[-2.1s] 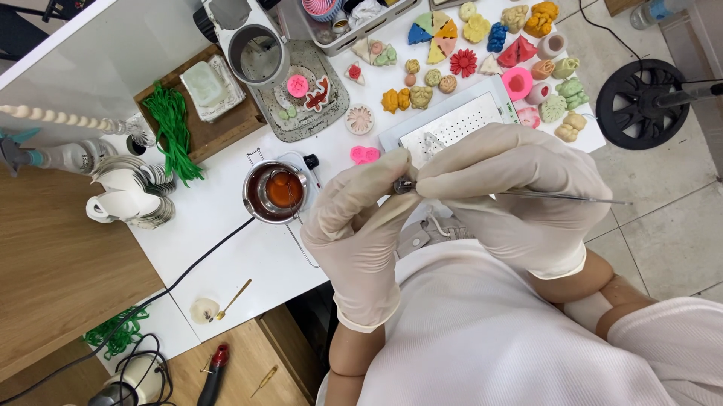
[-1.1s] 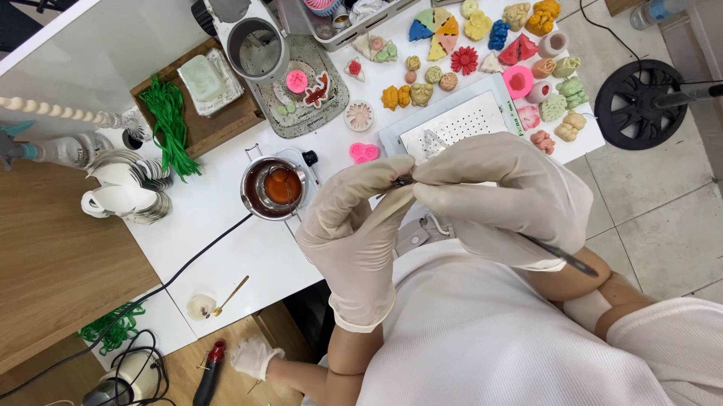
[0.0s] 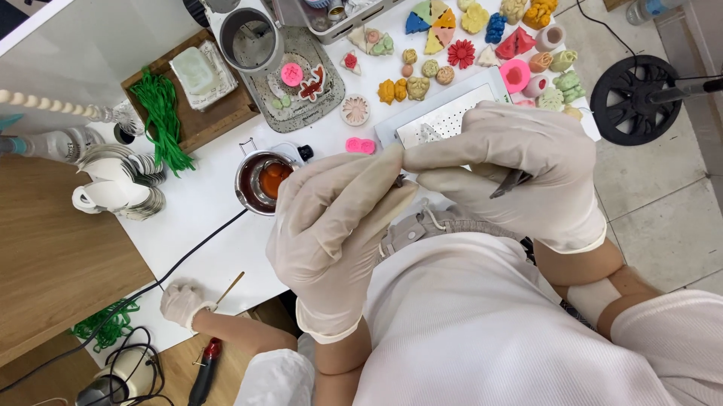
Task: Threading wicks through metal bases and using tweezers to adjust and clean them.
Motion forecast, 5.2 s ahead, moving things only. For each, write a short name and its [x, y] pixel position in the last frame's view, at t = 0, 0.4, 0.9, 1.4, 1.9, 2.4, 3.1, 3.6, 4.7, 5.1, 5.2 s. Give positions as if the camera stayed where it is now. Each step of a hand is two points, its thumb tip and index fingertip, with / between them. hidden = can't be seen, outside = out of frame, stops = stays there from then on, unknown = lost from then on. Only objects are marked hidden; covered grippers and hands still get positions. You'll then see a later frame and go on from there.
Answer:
metal tweezers: [506, 183] [480, 170] [482, 164] [477, 153] [482, 135] [491, 114] [475, 112] [467, 121] [493, 103] [481, 83] [477, 81]
small round metal wick base: [400, 180] [405, 175] hidden hidden hidden hidden [401, 153] hidden [400, 132] [401, 123] [399, 123]
left hand: [416, 192]/[385, 151] [412, 186]/[394, 147] [419, 186]/[405, 143] [404, 167]/[411, 137] [398, 157]/[400, 137] [403, 172]/[399, 151] [393, 159]/[386, 128] [394, 165]/[401, 124] [395, 139]/[385, 114] [396, 131]/[390, 101] [396, 131]/[394, 100]
right hand: [419, 174]/[418, 145] [425, 179]/[416, 148] [423, 168]/[431, 154] [425, 164]/[430, 150] [422, 161]/[433, 153] [423, 161]/[432, 158] [416, 156]/[412, 136] [423, 155]/[419, 126] [420, 141]/[422, 122] [417, 124]/[413, 105] [416, 126]/[408, 103]

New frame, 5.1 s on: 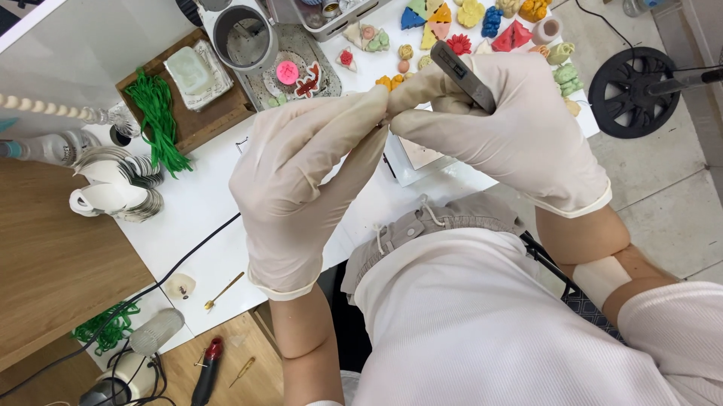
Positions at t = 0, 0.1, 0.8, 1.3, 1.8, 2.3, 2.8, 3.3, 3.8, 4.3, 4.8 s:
metal tweezers: [467, 79] [463, 77] [455, 75] [443, 75] [438, 73] [456, 55] [490, 65] [461, 103] [445, 108] [454, 85] [495, 89]
left hand: [383, 129]/[374, 98] [383, 129]/[378, 98] [388, 126]/[387, 102] [390, 123]/[392, 93] [378, 116]/[383, 97] [387, 129]/[383, 108] [378, 127]/[369, 112] [381, 117]/[390, 91] [387, 119]/[393, 92] [398, 146]/[396, 125] [377, 130]/[382, 103]
right hand: [405, 122]/[401, 103] [403, 123]/[396, 101] [403, 124]/[398, 105] [402, 127]/[404, 115] [400, 117]/[404, 111] [403, 120]/[403, 117] [411, 100]/[409, 93] [406, 126]/[401, 95] [406, 124]/[414, 108] [411, 135]/[421, 133] [427, 127]/[424, 116]

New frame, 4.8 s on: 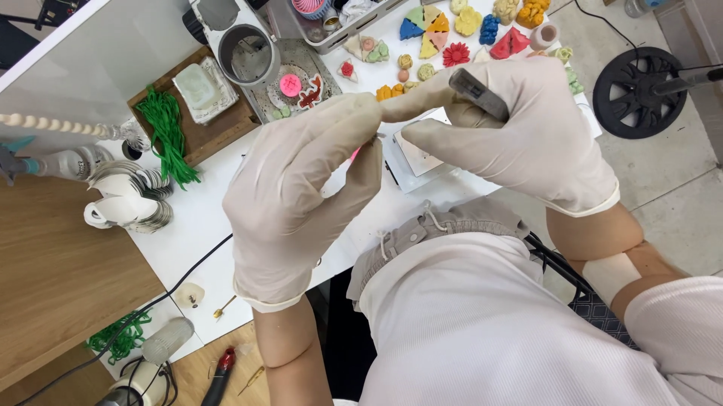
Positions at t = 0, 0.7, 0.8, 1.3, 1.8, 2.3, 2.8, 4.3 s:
metal tweezers: [481, 96] [444, 120] [437, 125] [503, 86] [506, 107] [457, 121] [464, 120] [516, 112]
short white candle wick: hidden hidden hidden [411, 130] [398, 141] [379, 138] hidden hidden
left hand: [367, 138]/[368, 112] [385, 146]/[388, 110] [385, 148]/[389, 118] [376, 150]/[370, 142] [372, 144]/[357, 127] [353, 163]/[368, 151] [350, 144]/[357, 157] [431, 143]/[436, 153]
right hand: [417, 134]/[414, 123] [403, 145]/[404, 126] [402, 141]/[409, 132] [430, 131]/[437, 138] [422, 142]/[413, 129] [404, 143]/[395, 132] [412, 133]/[395, 124] [451, 138]/[437, 127]

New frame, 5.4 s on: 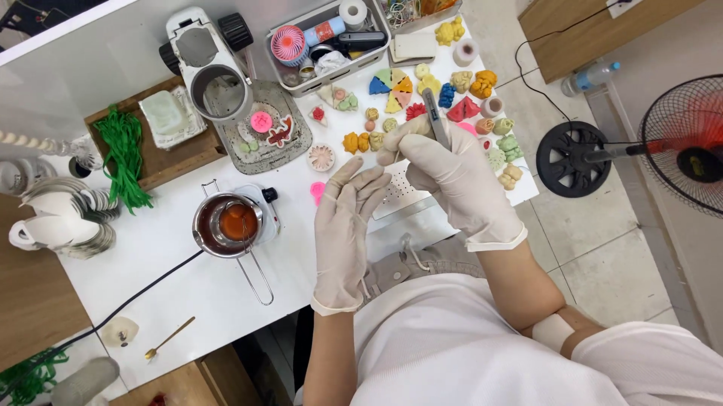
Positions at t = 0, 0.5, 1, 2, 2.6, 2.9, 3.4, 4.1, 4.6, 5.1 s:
metal tweezers: [436, 122] [449, 167] [457, 183] [416, 198] [402, 206] [391, 209] [393, 209] [392, 210] [405, 208] [406, 205]
short white candle wick: hidden hidden hidden hidden hidden [360, 206] [358, 212] [363, 215] [373, 210] [381, 206]
left hand: [347, 182]/[363, 162] [360, 176]/[375, 153] [357, 187]/[378, 159] [345, 197]/[352, 177] [351, 217]/[339, 176] [351, 219]/[335, 175] [351, 219]/[334, 177] [358, 222]/[348, 180] [356, 211]/[363, 187] [373, 208]/[372, 200]
right hand: [411, 141]/[397, 146] [402, 200]/[406, 169] [415, 211]/[420, 187] [387, 211]/[384, 194] [375, 214]/[375, 193] [369, 217]/[370, 189] [367, 221]/[374, 176] [375, 218]/[374, 175] [383, 215]/[385, 174] [388, 218]/[387, 172]

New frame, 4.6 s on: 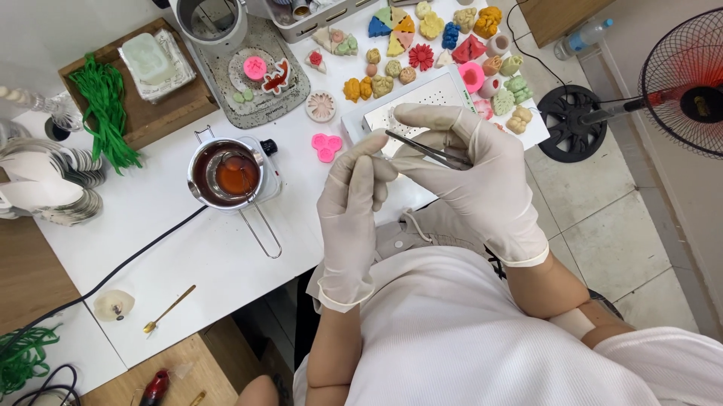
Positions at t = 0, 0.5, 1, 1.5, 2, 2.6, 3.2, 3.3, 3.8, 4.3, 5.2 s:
metal tweezers: [429, 151] [427, 152] [440, 100] hidden hidden hidden hidden hidden hidden hidden hidden
small round metal wick base: hidden hidden hidden hidden hidden hidden hidden hidden [364, 182] [393, 174] [392, 179]
short white candle wick: [390, 160] [397, 157] hidden hidden hidden [402, 111] [437, 102] [421, 107] [417, 173] [430, 162] [405, 172]
left hand: [369, 164]/[376, 138] [386, 163]/[385, 154] [325, 152]/[328, 146] [344, 129]/[349, 122] [361, 111]/[377, 93] [370, 113]/[378, 107] [354, 149]/[356, 101] [357, 153]/[353, 93] [385, 189]/[370, 145] [394, 188]/[379, 156] [399, 193]/[377, 155]
right hand: [405, 161]/[406, 114] [408, 167]/[404, 117] [438, 111]/[443, 96] [423, 100]/[434, 72] [387, 143]/[405, 109] [410, 112]/[418, 100] [471, 84]/[455, 77] [455, 99]/[447, 86] [427, 178]/[446, 162] [443, 164]/[467, 150] [414, 166]/[439, 149]

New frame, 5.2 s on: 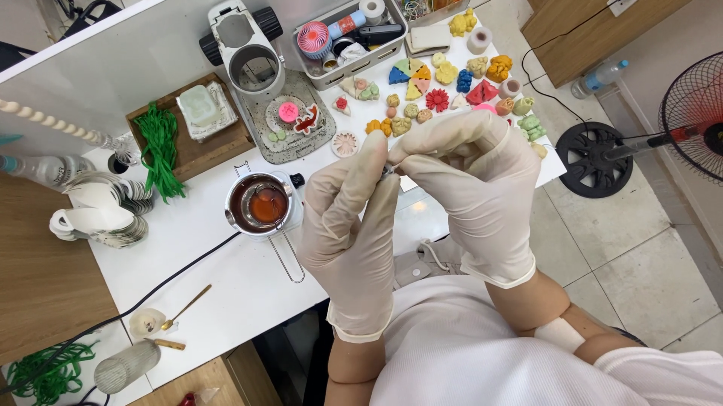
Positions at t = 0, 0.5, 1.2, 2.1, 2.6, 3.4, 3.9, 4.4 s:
small round metal wick base: [387, 170] [382, 163] [370, 148] hidden hidden hidden hidden hidden
short white candle wick: [399, 165] [403, 156] [390, 139] [355, 143] hidden hidden [361, 138] [366, 136]
left hand: [396, 184]/[373, 148] [395, 176]/[369, 145] [357, 157]/[362, 131] [347, 151]/[354, 140] [346, 153]/[342, 152] [351, 155]/[352, 152] [336, 178]/[334, 145] [342, 168]/[349, 149]
right hand: [406, 161]/[424, 145] [406, 157]/[430, 150] [412, 140]/[430, 133] [364, 138]/[360, 130] [356, 145]/[351, 128] [369, 131]/[367, 131] [377, 125]/[372, 118] [387, 126]/[377, 126]

